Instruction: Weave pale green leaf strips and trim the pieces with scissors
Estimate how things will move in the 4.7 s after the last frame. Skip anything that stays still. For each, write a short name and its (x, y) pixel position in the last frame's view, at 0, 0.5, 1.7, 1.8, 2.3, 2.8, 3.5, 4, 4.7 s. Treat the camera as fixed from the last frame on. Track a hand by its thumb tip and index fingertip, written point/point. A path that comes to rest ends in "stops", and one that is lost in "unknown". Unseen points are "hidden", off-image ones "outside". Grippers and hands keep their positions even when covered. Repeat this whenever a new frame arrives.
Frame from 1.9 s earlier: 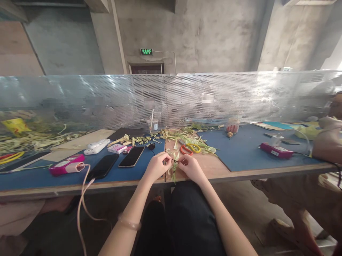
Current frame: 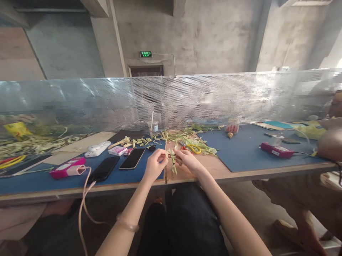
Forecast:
pale green woven leaf piece: (173, 159) (172, 159) (173, 162) (174, 162) (175, 165) (175, 165) (172, 169) (173, 170) (173, 172)
left hand: (166, 158)/(169, 157) (163, 152)/(170, 158) (172, 159)/(166, 167) (171, 159)/(168, 166) (170, 159)/(172, 165) (169, 158)/(171, 165) (170, 159)/(167, 166) (171, 160)/(168, 160) (172, 162)/(174, 164)
right hand: (175, 150)/(177, 160) (176, 154)/(180, 161) (176, 158)/(179, 165) (177, 158)/(179, 165) (176, 159)/(177, 163) (174, 159)/(178, 163) (173, 163)/(174, 166) stops

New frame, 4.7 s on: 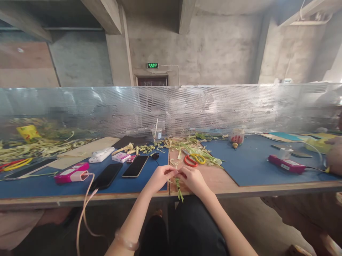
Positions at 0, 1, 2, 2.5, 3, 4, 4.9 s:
left hand: (177, 172)/(179, 174) (176, 170)/(177, 173) (175, 169)/(176, 169) (176, 170)/(178, 170) (177, 171)/(179, 165) (176, 172)/(177, 173) (177, 171)/(178, 173)

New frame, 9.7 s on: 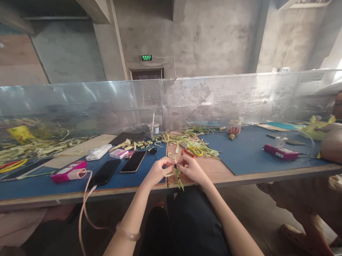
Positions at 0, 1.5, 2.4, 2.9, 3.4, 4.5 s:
pale green woven leaf piece: (178, 174) (180, 175) (181, 176) (179, 176) (177, 176) (173, 164)
left hand: (174, 166)/(176, 166) (175, 169)/(178, 169) (177, 169)/(180, 171) (175, 166)/(178, 170) (174, 167)/(177, 167) (166, 162)/(166, 161)

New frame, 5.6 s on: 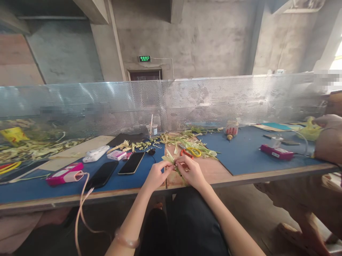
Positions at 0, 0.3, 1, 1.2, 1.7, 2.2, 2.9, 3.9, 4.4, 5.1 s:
left hand: (173, 167)/(175, 170) (170, 165)/(172, 167) (172, 167)/(173, 167) (172, 167)/(173, 166) (171, 168)/(172, 170) (172, 167)/(173, 170) (170, 162)/(172, 163) (169, 163)/(169, 165) (170, 164)/(171, 166) (174, 169)/(176, 162)
right hand: (179, 165)/(177, 164) (180, 165)/(180, 165) (179, 163)/(176, 165) (178, 162)/(176, 166) (177, 164)/(174, 166) (179, 163)/(176, 166) (176, 164)/(173, 167) (171, 168)/(170, 171) (174, 164)/(173, 167) (176, 164)/(175, 165)

